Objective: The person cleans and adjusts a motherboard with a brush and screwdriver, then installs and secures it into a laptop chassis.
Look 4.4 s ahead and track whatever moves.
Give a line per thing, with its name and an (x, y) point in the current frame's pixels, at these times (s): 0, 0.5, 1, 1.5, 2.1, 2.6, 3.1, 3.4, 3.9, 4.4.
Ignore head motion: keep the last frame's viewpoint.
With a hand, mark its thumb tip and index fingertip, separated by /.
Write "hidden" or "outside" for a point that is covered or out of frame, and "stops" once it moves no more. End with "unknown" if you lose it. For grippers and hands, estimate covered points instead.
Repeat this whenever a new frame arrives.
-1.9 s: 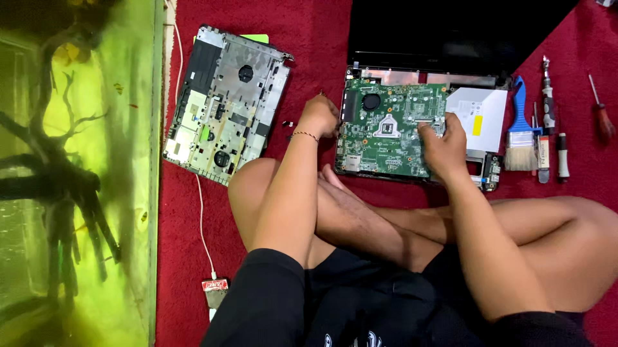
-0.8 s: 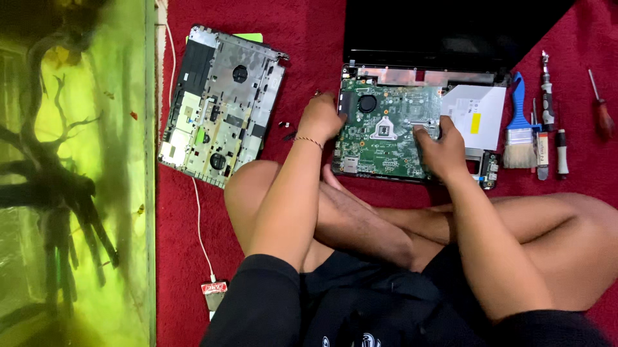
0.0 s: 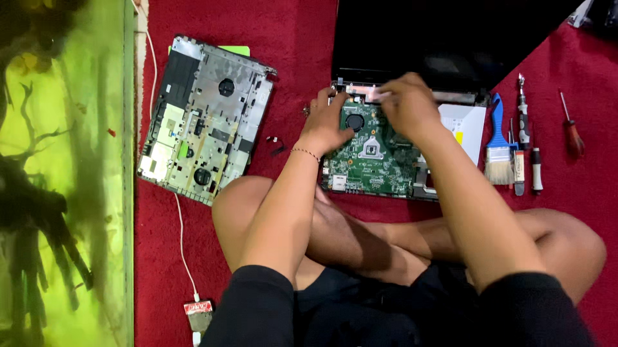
left hand: (350, 133)/(347, 98) (347, 131)/(350, 99) (346, 131)/(349, 99) (345, 130)/(349, 100) (345, 130)/(348, 100) (345, 130)/(349, 100) (346, 130)/(348, 101) (346, 130)/(348, 102) (346, 120)/(346, 102) (348, 122)/(347, 106)
right hand: (383, 101)/(379, 91) (361, 98)/(357, 94) (361, 101)/(356, 98) (359, 97)/(357, 96) (358, 98)/(360, 100) (361, 103)/(360, 102) (361, 101)/(358, 100) (362, 105)/(359, 103) (359, 117)/(362, 106) (353, 122)/(359, 108)

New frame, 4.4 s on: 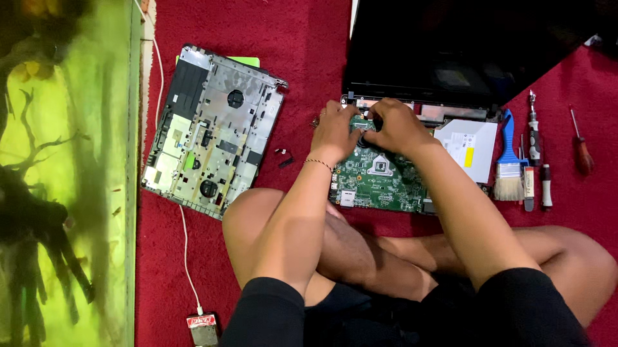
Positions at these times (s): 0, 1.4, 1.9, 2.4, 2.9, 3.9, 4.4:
left hand: (360, 132)/(359, 116) (355, 132)/(360, 106) (342, 133)/(337, 116) (335, 144)/(335, 138) (345, 171)/(336, 144) (406, 219)/(431, 179) (405, 219)/(430, 181)
right hand: (364, 133)/(370, 119) (407, 174)/(435, 156) (422, 168)/(440, 155) (419, 163)/(439, 154) (422, 170)/(428, 157) (442, 194)/(443, 184) (440, 206)/(441, 204)

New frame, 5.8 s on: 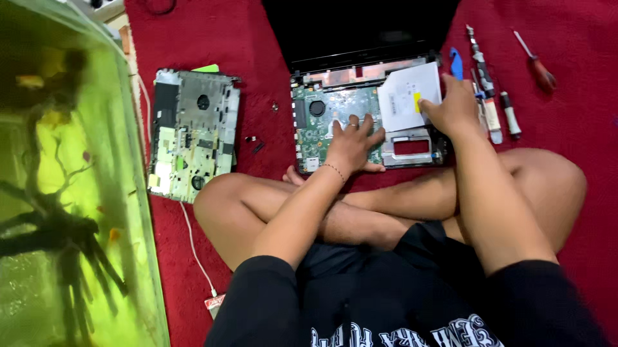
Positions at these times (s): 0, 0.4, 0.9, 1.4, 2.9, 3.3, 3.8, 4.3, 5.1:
left hand: (380, 170)/(381, 131) (344, 139)/(336, 120) (295, 143)/(300, 138) (293, 140)/(298, 136) (340, 141)/(327, 107) (342, 142)/(332, 106) (350, 148)/(335, 105) (352, 148)/(347, 107) (335, 134)/(315, 100)
right hand: (421, 101)/(446, 77) (379, 120)/(383, 114) (371, 135)/(386, 126) (380, 124)/(384, 120) (356, 138)/(358, 111) (349, 142)/(346, 119) (435, 105)/(450, 89) (436, 108)/(442, 92) (440, 102)/(445, 93)

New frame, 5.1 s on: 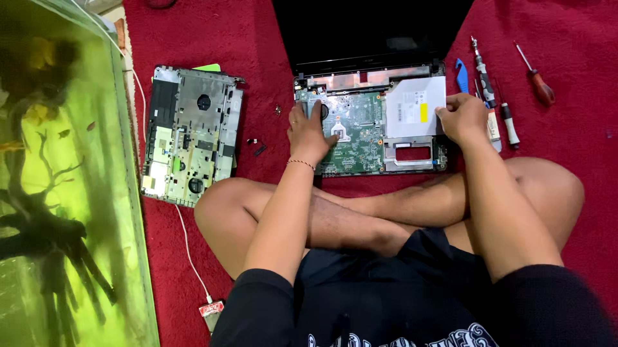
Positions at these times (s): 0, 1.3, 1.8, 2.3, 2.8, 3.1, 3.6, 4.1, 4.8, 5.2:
black and silver precision screwdriver: (482, 72) (482, 72) (501, 55) (435, 86) (359, 121) (333, 170) (359, 139) (375, 118) (382, 108) (381, 106)
left hand: (337, 139)/(318, 103) (347, 142)/(345, 124) (275, 118)/(270, 100) (244, 132)/(251, 136) (250, 132)/(253, 132) (252, 134)/(257, 134) (298, 139)/(299, 138) (277, 118)/(282, 120) (310, 103)/(314, 103) (311, 105)/(317, 104)
right hand: (440, 110)/(444, 101) (438, 102)/(439, 90) (501, 62)/(504, 66) (521, 92)/(516, 99) (353, 144)/(357, 140) (330, 178)/(341, 164) (346, 165)/(363, 154) (382, 125)/(387, 108) (387, 102)/(401, 102) (386, 101)/(399, 100)

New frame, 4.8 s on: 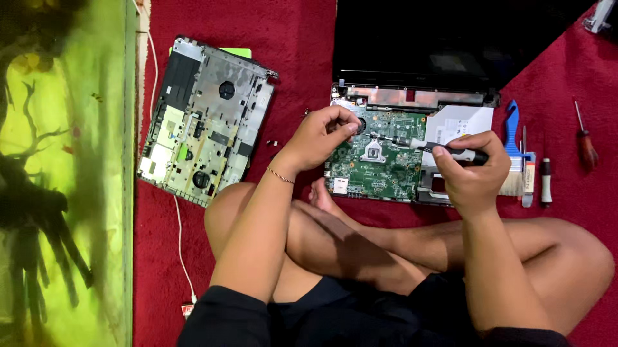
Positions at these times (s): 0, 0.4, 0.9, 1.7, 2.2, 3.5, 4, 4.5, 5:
black and silver precision screwdriver: (432, 147) (430, 144) (424, 147) (364, 145) (359, 145) (319, 136) (321, 137) (319, 134) (322, 132)
left hand: (355, 127)/(358, 126) (356, 129)/(361, 128) (357, 135)/(361, 134) (319, 154)/(316, 152) (318, 152)/(317, 147) (347, 147)/(350, 111) (330, 138)/(331, 80) (332, 138)/(323, 79) (342, 155)/(342, 100)
right hand: (440, 143)/(455, 146) (437, 140)/(453, 143) (431, 148)/(453, 151) (360, 144)/(369, 140) (355, 144)/(363, 138) (328, 132)/(339, 109) (324, 141)/(333, 118) (315, 128)/(343, 128) (339, 133)/(345, 116)

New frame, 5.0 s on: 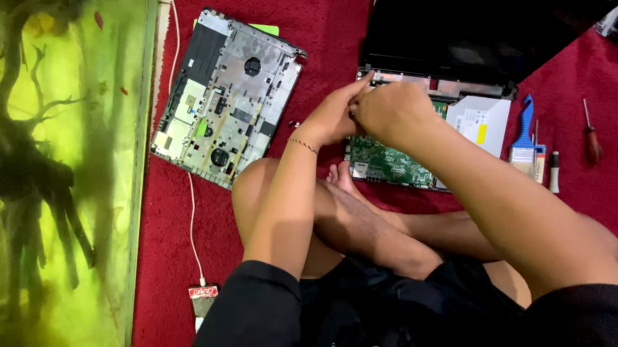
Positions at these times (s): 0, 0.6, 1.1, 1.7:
black and silver precision screwdriver: (353, 111) (356, 122) (365, 132) (498, 137)
left hand: (371, 135)/(375, 81) (341, 153)/(343, 142) (339, 151)/(338, 151) (359, 135)/(357, 125)
right hand: (370, 112)/(375, 98) (364, 127)/(370, 116) (374, 130)/(384, 128) (505, 133)/(502, 146)

